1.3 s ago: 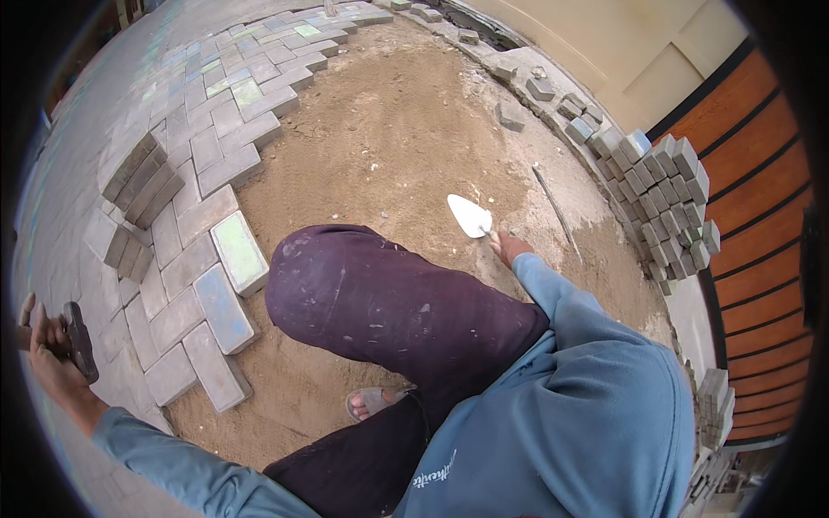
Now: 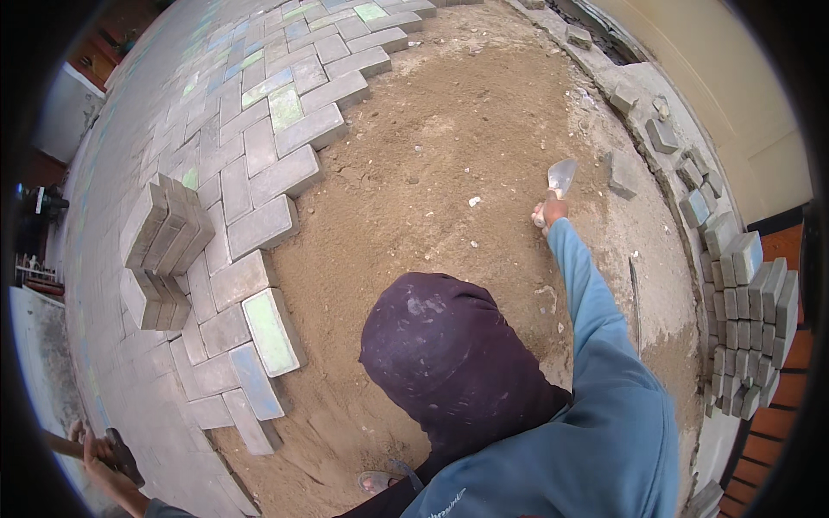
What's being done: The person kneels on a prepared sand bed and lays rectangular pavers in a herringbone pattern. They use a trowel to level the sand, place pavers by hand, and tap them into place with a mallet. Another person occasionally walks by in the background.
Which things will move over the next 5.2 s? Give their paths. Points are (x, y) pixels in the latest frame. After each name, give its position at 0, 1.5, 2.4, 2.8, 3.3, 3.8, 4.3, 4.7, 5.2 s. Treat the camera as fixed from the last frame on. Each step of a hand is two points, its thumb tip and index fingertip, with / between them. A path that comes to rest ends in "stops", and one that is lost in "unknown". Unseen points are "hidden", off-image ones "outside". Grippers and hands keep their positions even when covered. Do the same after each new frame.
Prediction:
steel trowel with wooden handle: (558, 185) (364, 212) (416, 98) (343, 235) (348, 318) (360, 425) (322, 463) (347, 378) (355, 275)
mallet with wooden handle: (104, 452) (186, 497) (272, 517) outside outside outside outside outside outside
left hand: (85, 433)/(79, 422) (172, 478)/(158, 471) (265, 502)/(255, 498) outside outside outside outside outside outside
right hand: (549, 183)/(545, 190) (403, 202)/(398, 189) (434, 108)/(446, 107) (380, 228)/(389, 222) (385, 307)/(389, 291) (397, 407)/(399, 395) (342, 437)/(329, 423) (394, 338)/(381, 318) (437, 247)/(436, 224)

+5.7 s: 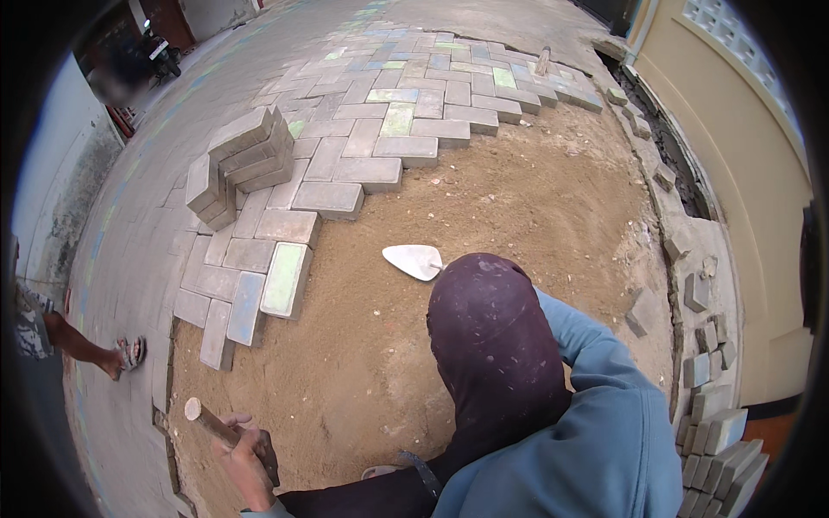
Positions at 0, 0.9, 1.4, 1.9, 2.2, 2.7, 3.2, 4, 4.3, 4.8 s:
steel trowel with wooden handle: (416, 262) (586, 212) (604, 233) stops
mallet with wooden handle: (236, 439) (397, 247) (473, 338) (532, 288) (533, 275) (532, 279) (527, 278) (526, 279) (524, 275) (334, 217)
gray rectangular paver: (201, 181) (201, 181) (201, 181) (201, 181) (194, 190) (213, 195) (280, 225) (326, 243) stops
left hand: (253, 431)/(242, 420) (406, 267)/(403, 266) (490, 287)/(487, 286) (224, 191)/(207, 195) (206, 190)/(180, 199) (234, 211)/(201, 193) (285, 234)/(248, 217) (339, 272)/(312, 248) (344, 271)/(302, 260) (346, 273)/(302, 261)
right hand: (467, 270)/(470, 261) (595, 240)/(602, 236) (522, 277)/(524, 278) (555, 281)/(565, 282) (557, 276)/(567, 272) (551, 280)/(563, 275) (548, 280)/(558, 276) (550, 287)/(559, 280) (536, 291)/(541, 288) (352, 222)/(365, 219)

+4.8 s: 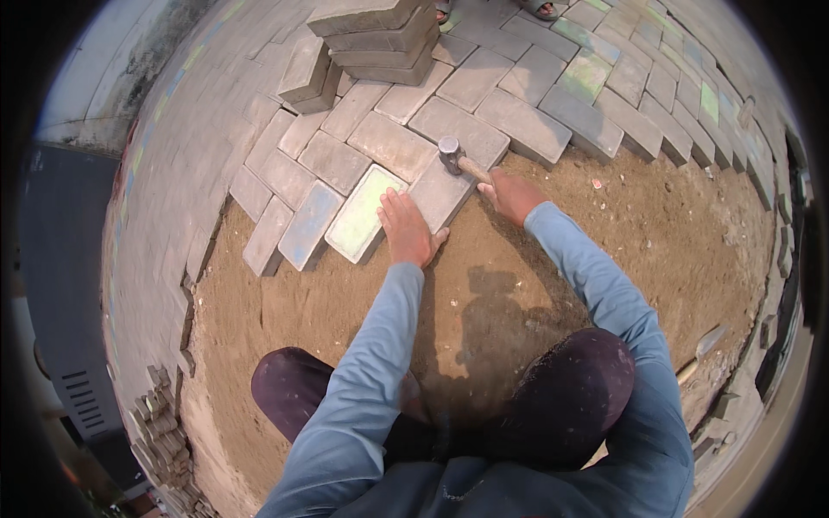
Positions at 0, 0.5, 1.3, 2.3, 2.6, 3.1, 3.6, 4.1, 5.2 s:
mallet with wooden handle: (462, 163) (458, 123) (498, 163) (552, 242) (552, 238) (586, 230) (573, 226) (536, 165) (558, 202)
gray rectangular paver: (303, 70) (303, 70) (303, 70) (359, 28) (380, 48) (513, 194) (509, 178) stops
left hand: (447, 229)/(399, 193) (446, 228)/(397, 192) (440, 216)/(406, 197) outside/(357, 7) (398, 30)/(359, 15) (517, 212)/(497, 149) (519, 202)/(498, 154) (513, 213)/(474, 176) (511, 210)/(476, 175)
right hand: (482, 184)/(500, 184) (473, 151)/(490, 153) (507, 185)/(514, 196) (546, 264)/(548, 268) (547, 262)/(546, 271) (571, 246)/(567, 257) (563, 246)/(559, 256) (546, 202)/(556, 199) (547, 223)/(545, 233)

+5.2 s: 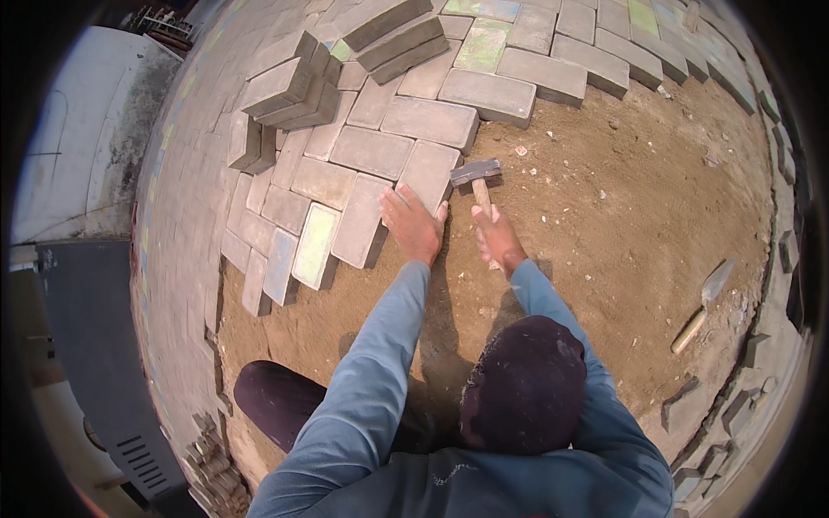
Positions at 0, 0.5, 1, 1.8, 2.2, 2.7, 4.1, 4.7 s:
mallet with wooden handle: (481, 186) (592, 327) (586, 337) (586, 337) (586, 337) (586, 337) (586, 337) (613, 244)
gray rectangular paver: (383, 18) (383, 18) (383, 18) (383, 18) (379, 28) (458, 62) (501, 162) (502, 164)
left hand: (446, 208)/(399, 187) (253, 150)/(243, 138) (326, 193)/(301, 204) (328, 204)/(302, 211) (328, 205)/(303, 214) (331, 200)/(303, 208) (342, 197)/(320, 193) (485, 211)/(485, 165)
right hand: (475, 211)/(480, 220) (583, 353)/(583, 356) (584, 210)/(589, 201) (470, 46)/(455, 9) (401, 45)/(368, 9) (432, 75)/(473, 48) (607, 277)/(619, 269) (620, 258)/(608, 260)

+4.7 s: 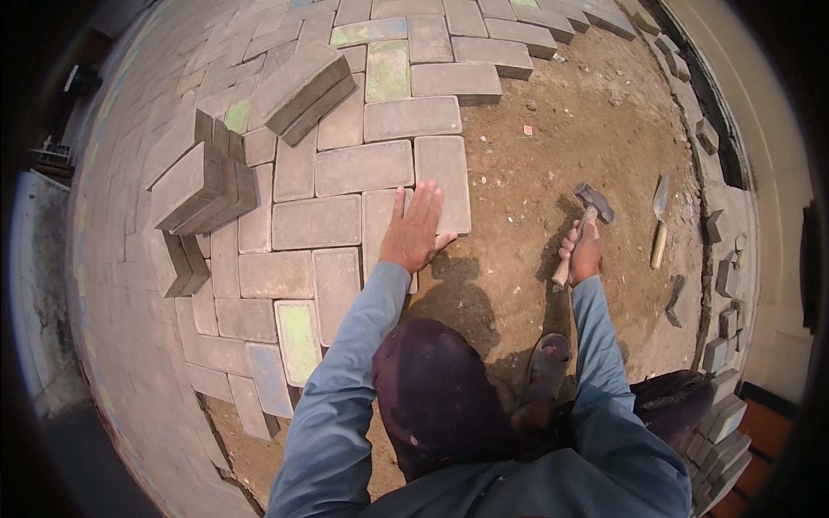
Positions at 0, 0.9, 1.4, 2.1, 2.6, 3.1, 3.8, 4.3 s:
mallet with wooden handle: (589, 215) (443, 154) (482, 177) (484, 180) (560, 185) (606, 224) stops
gray rectangular paver: (183, 186) (183, 186) (183, 186) (183, 186) (183, 186) (183, 186) (201, 178) (379, 189)
left hand: (454, 234)/(437, 190) (450, 235)/(428, 205) (414, 239)/(389, 213) (395, 259)/(375, 234) (324, 268)/(304, 255) (282, 281)/(256, 285) (287, 284)/(260, 284) (280, 278)/(255, 281)
right hand: (584, 219)/(573, 225) (453, 170)/(468, 164) (490, 178)/(489, 193) (491, 173)/(493, 188) (571, 182)/(567, 199) (332, 150)/(334, 102) (191, 222)/(177, 176) (364, 192)/(396, 145)

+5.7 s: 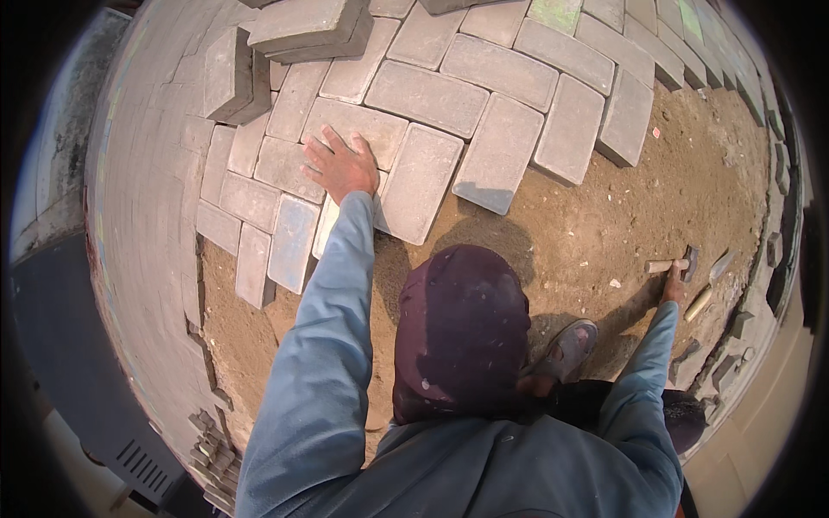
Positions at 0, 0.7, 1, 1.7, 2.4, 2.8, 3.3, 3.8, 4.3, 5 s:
mallet with wooden handle: (679, 264) (711, 187) (657, 94) (687, 158) (685, 109) (679, 100) (684, 176) (678, 153) (675, 193) (767, 389)
gray rectangular paver: (626, 117) (626, 117) (626, 117) (626, 117) (626, 117) (626, 117) (626, 117) (631, 117) (604, 99) (616, 115)
right hand: (676, 260)/(682, 276) (693, 190)/(696, 193) (642, 116)/(651, 115) (661, 145)/(660, 153) (651, 124)/(656, 130) (640, 116)/(647, 119) (657, 170)/(656, 175) (648, 154)/(642, 154) (645, 193)/(640, 196) (752, 409)/(747, 406)

